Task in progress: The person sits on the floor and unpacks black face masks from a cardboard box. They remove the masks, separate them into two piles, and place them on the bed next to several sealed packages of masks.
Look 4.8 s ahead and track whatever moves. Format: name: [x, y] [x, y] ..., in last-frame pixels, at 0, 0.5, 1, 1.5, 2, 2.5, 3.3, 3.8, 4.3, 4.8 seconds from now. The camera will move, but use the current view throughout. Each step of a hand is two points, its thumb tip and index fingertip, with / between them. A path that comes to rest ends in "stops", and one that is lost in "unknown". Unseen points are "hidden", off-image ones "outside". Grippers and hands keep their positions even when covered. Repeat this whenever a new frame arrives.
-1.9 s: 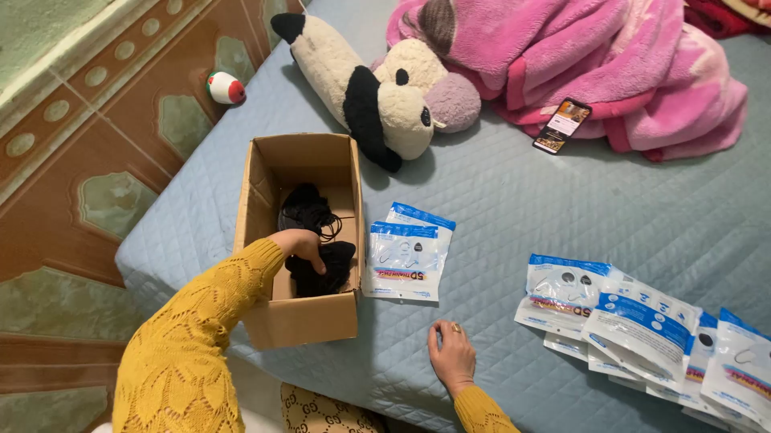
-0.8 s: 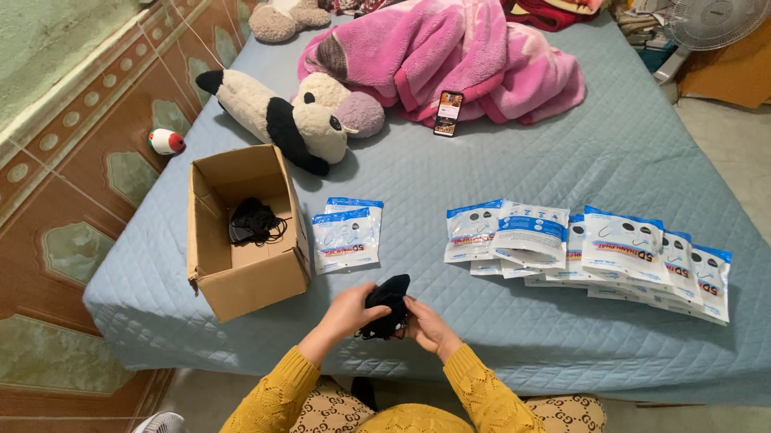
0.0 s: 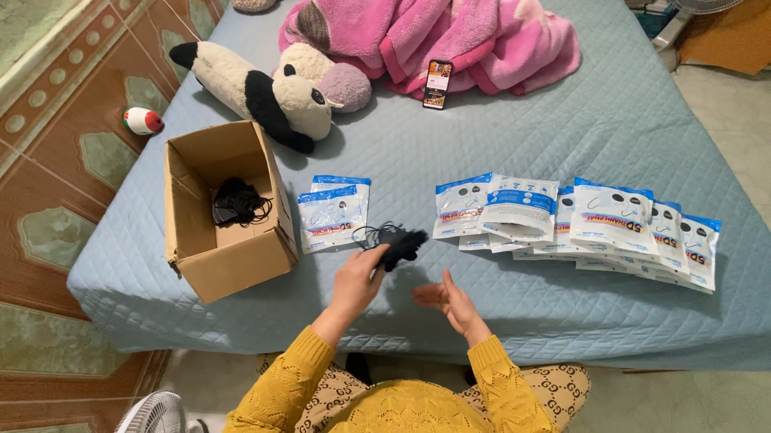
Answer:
stack of black face masks: [399, 247] [427, 283] [439, 292] [437, 275] [435, 275] [435, 276] [453, 273] [444, 275] stops
left hand: [381, 268]/[387, 245] [401, 281]/[413, 272] [416, 296]/[426, 293] [414, 289]/[418, 265] [416, 280]/[407, 263] [413, 283]/[406, 273] [371, 269]/[373, 259] [374, 278]/[379, 267] [414, 275]/[406, 261] [417, 280]/[412, 262]
right hand: [451, 267]/[417, 288] [456, 275]/[427, 290] [467, 271]/[427, 284] [454, 264]/[433, 270] [448, 272]/[432, 272] [446, 275]/[432, 271] [470, 265]/[451, 266] [460, 267]/[443, 270] [457, 274]/[443, 272] [456, 274]/[444, 266]

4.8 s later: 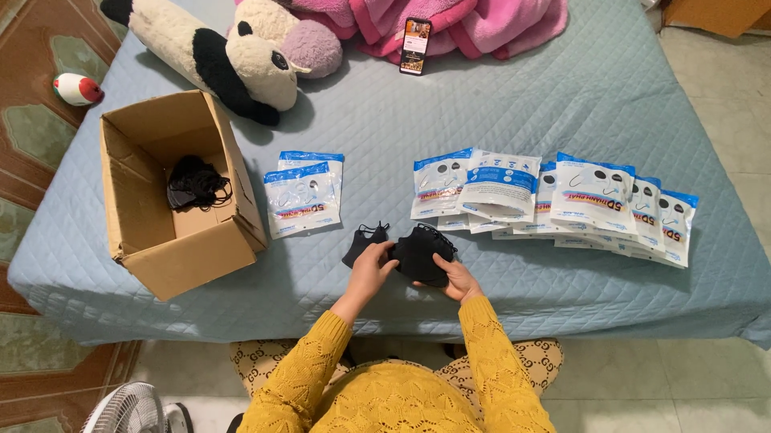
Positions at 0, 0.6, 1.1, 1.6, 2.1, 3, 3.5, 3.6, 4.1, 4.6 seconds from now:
black face mask: hidden [401, 252] [374, 249] [373, 249] [376, 248] hidden hidden hidden hidden hidden
black face mask: hidden hidden hidden hidden hidden [383, 236] [373, 249] [373, 248] [372, 249] [365, 240]
left hand: [395, 262]/[391, 244] [379, 257]/[380, 249] [348, 258]/[350, 247] [348, 260]/[348, 246] [370, 253]/[366, 244] [359, 245]/[356, 239] [349, 259]/[347, 246] [350, 259]/[347, 246] [349, 260]/[346, 247] [398, 259]/[388, 236]
right hand: [436, 254]/[424, 246] [438, 253]/[425, 247] [447, 247]/[431, 246] [446, 244]/[428, 248] [438, 254]/[425, 249] [440, 251]/[430, 246] [450, 243]/[429, 244] [450, 243]/[429, 243] [440, 248]/[424, 250] [434, 255]/[422, 249]

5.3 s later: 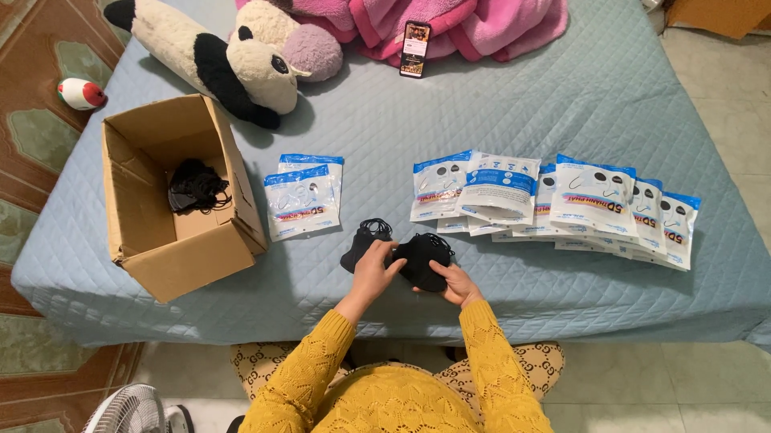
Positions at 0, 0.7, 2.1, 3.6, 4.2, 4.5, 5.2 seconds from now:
black face mask: hidden [407, 257] [374, 252] hidden hidden hidden hidden
black face mask: hidden hidden hidden [398, 251] [373, 253] [373, 253] [366, 244]
left hand: [404, 261]/[397, 246] [384, 259]/[388, 249] [352, 254]/[348, 242] [375, 252]/[375, 248] [348, 258]/[346, 252] [347, 260]/[346, 255] [399, 259]/[394, 245]
right hand: [432, 262]/[422, 251] [434, 260]/[424, 249] [440, 256]/[425, 251] [434, 261]/[424, 251] [440, 259]/[430, 254] [443, 255]/[431, 251] [444, 251]/[424, 251]

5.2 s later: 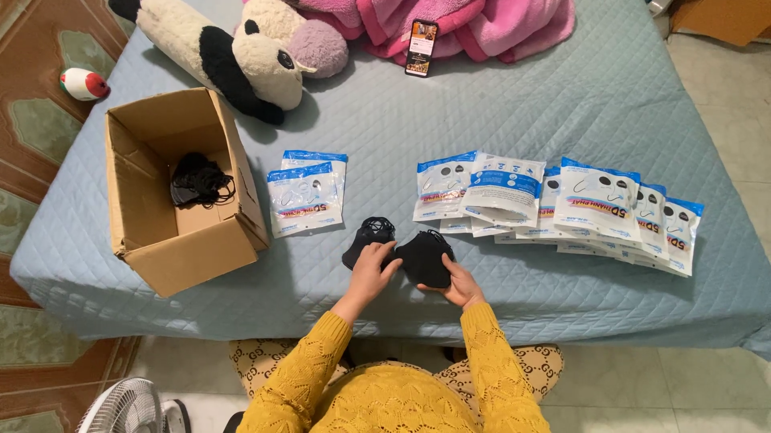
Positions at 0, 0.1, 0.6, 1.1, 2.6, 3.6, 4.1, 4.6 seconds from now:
left hand: [400, 259]/[395, 244] [404, 262]/[397, 244] [401, 263]/[399, 254] [401, 265]/[400, 249] [346, 250]/[349, 242] [376, 252]/[377, 242] [402, 262]/[398, 248] [389, 257]/[389, 255]

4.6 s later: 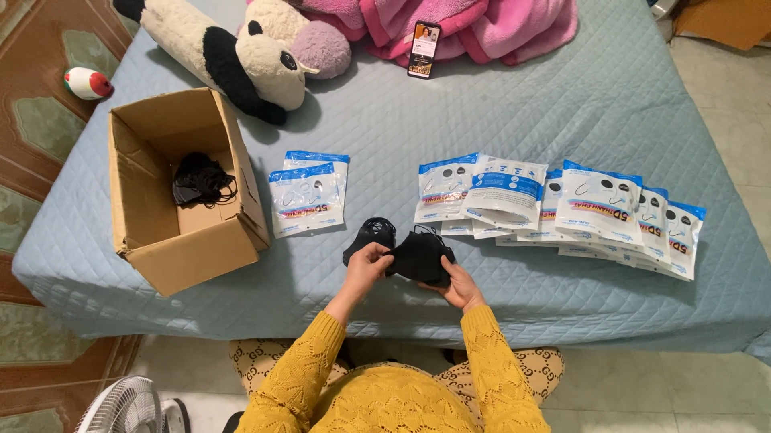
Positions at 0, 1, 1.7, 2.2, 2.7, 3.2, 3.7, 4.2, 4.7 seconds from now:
black face mask: [411, 256] [372, 248] [369, 242] [369, 242] [369, 242] [369, 242] [369, 242] hidden hidden
black face mask: hidden hidden hidden hidden hidden hidden [410, 252] [375, 247] [373, 247]
left hand: [390, 259]/[390, 256] [349, 255]/[348, 245] [361, 251]/[359, 242] [405, 263]/[400, 241] [405, 260]/[406, 252] [398, 261]/[401, 251] [383, 255]/[383, 251] [349, 255]/[351, 246] [348, 255]/[349, 243]

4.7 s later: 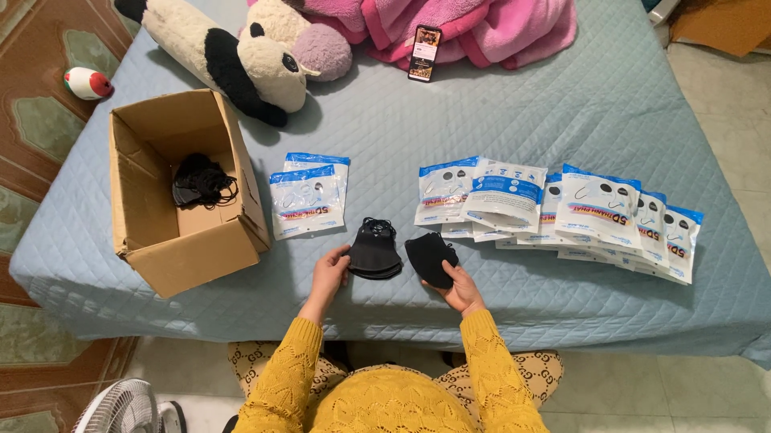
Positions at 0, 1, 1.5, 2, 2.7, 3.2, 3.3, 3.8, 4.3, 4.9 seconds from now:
black face mask: hidden hidden hidden hidden hidden [412, 257] [398, 251] [374, 251] [373, 251] [366, 246]
left hand: [348, 258]/[349, 246] [345, 258]/[347, 247] [343, 256]/[343, 245] [373, 254]/[373, 241] [406, 265]/[400, 246] [388, 261]/[387, 256] [379, 256]/[377, 251] [348, 259]/[347, 246] [349, 259]/[348, 246] [391, 267]/[395, 256]

